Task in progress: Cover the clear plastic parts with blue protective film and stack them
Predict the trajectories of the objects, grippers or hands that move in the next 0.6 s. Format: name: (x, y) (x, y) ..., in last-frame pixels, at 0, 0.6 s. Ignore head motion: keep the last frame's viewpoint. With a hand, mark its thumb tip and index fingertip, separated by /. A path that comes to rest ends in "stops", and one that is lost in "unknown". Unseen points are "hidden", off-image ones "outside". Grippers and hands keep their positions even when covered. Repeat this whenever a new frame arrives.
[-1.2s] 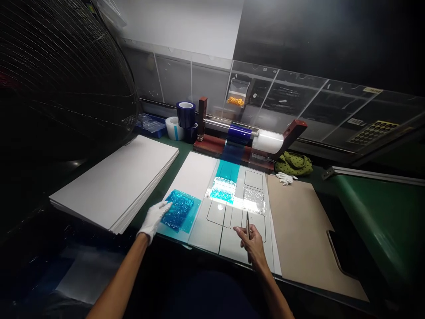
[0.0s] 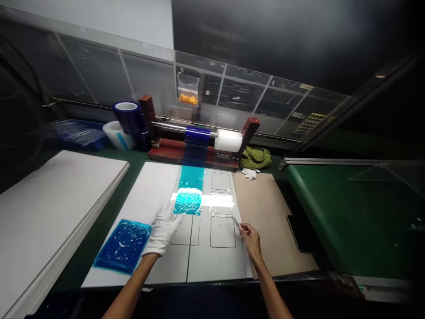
left hand: (191, 215)/(185, 199) (229, 222)/(227, 201)
right hand: (240, 226)/(239, 227) (249, 221)/(245, 222)

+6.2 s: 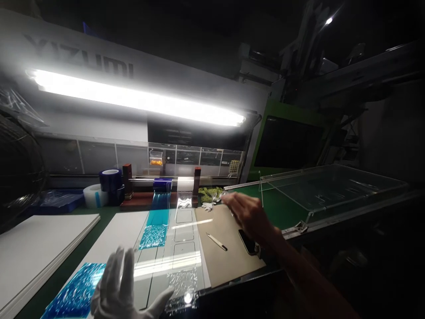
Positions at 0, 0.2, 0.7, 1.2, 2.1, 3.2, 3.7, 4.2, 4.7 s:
utility knife: (217, 242) (217, 242) (217, 242) (217, 242) (217, 242) (217, 242) (217, 242) (210, 235) (198, 290)
clear plastic part: (149, 275) (163, 266) (154, 272) (147, 292) (150, 299) (161, 270) (162, 275) (163, 280) (177, 307)
clear plastic part: hidden hidden (214, 258) (206, 272) (204, 280) (214, 245) (205, 222) stops
S-shaped clear plastic sprue: (216, 200) (206, 239) (190, 263) (175, 275) hidden hidden hidden hidden hidden
left hand: (166, 283)/(128, 253) (183, 291)/(149, 236) (173, 298)/(164, 238) outside/(143, 251) outside/(162, 261) (176, 277)/(153, 255) unknown
right hand: (227, 203)/(221, 202) (216, 242)/(211, 245) (206, 280)/(205, 236) (214, 303)/(199, 233) (209, 314)/(197, 244) (213, 256)/(213, 218) (206, 228)/(207, 211) (211, 234)/(210, 237) (197, 297)/(198, 304)

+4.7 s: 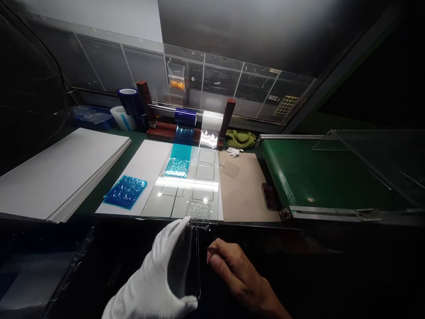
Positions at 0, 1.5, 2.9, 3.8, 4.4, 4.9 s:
utility knife: (211, 251) (208, 286) (242, 202) stops
clear plastic part: (187, 261) (189, 292) (196, 217) (202, 192) stops
left hand: (192, 293)/(188, 218) outside/(190, 248) (178, 203)/(206, 205) (163, 227)/(177, 224) (165, 223)/(178, 222) (174, 216)/(184, 215)
right hand: (209, 269)/(210, 266) outside/(198, 311) (196, 237)/(197, 192) (203, 199)/(200, 177) (218, 168)/(223, 161) (226, 157)/(223, 162)

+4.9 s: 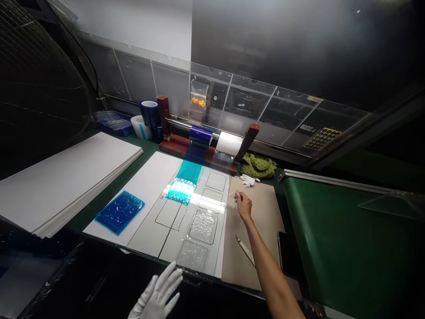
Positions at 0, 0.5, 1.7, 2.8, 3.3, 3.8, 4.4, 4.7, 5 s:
utility knife: (245, 250) (245, 250) (245, 250) (245, 250) (245, 250) (244, 240) outside outside outside
clear plastic part: (239, 195) (197, 274) outside hidden hidden (133, 308) outside outside outside
S-shaped clear plastic sprue: hidden (214, 282) outside outside hidden hidden hidden hidden hidden
left hand: (157, 277)/(173, 264) (202, 307)/(181, 246) outside/(153, 313) unknown
right hand: (239, 193)/(234, 197) (226, 265)/(218, 270) outside outside (278, 303)/(277, 301) (245, 247)/(242, 245) outside unknown

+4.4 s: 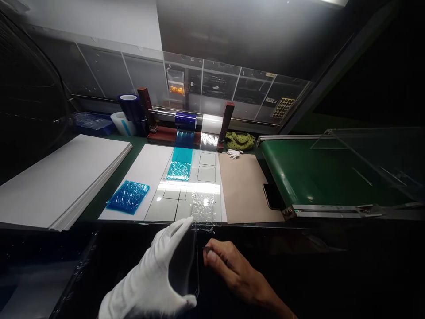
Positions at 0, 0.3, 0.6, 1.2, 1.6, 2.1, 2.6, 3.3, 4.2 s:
utility knife: (207, 253) (205, 258) (206, 261) (207, 265) (209, 267) (212, 245) (244, 198) (250, 200) (250, 200)
clear plastic part: (187, 261) (187, 274) (188, 279) (190, 281) (190, 275) (185, 266) (175, 246) (194, 211) (206, 173)
left hand: (188, 293)/(190, 220) (190, 318)/(190, 227) outside/(192, 229) outside/(200, 230) outside/(196, 229) (182, 288)/(182, 223) (179, 273)/(165, 217) (194, 202)/(175, 185) (193, 201)/(166, 190)
right hand: (205, 265)/(206, 267) outside/(206, 276) outside/(196, 274) outside/(204, 290) outside/(204, 290) (195, 263)/(197, 260) (239, 206)/(239, 208) (189, 228)/(198, 192) (212, 179)/(212, 162)

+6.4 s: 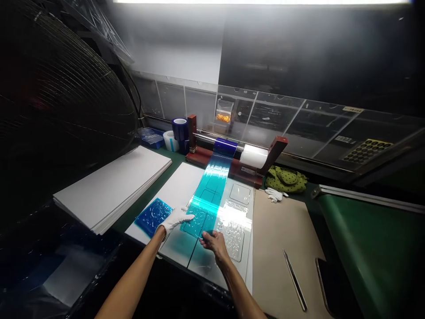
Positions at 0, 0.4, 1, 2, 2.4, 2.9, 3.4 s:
utility knife: (295, 280) (295, 280) (295, 280) (226, 252) (218, 248) (232, 256) (257, 271)
blue film-covered plastic part: (198, 223) (182, 253) (185, 249) stops
blue protective film strip: (211, 189) (204, 202) stops
right hand: (202, 230)/(202, 238) (178, 274)/(180, 283) (194, 297)/(196, 302) (237, 261)/(230, 258) (224, 251)/(220, 253) (243, 263)/(237, 264) (270, 281)/(263, 281)

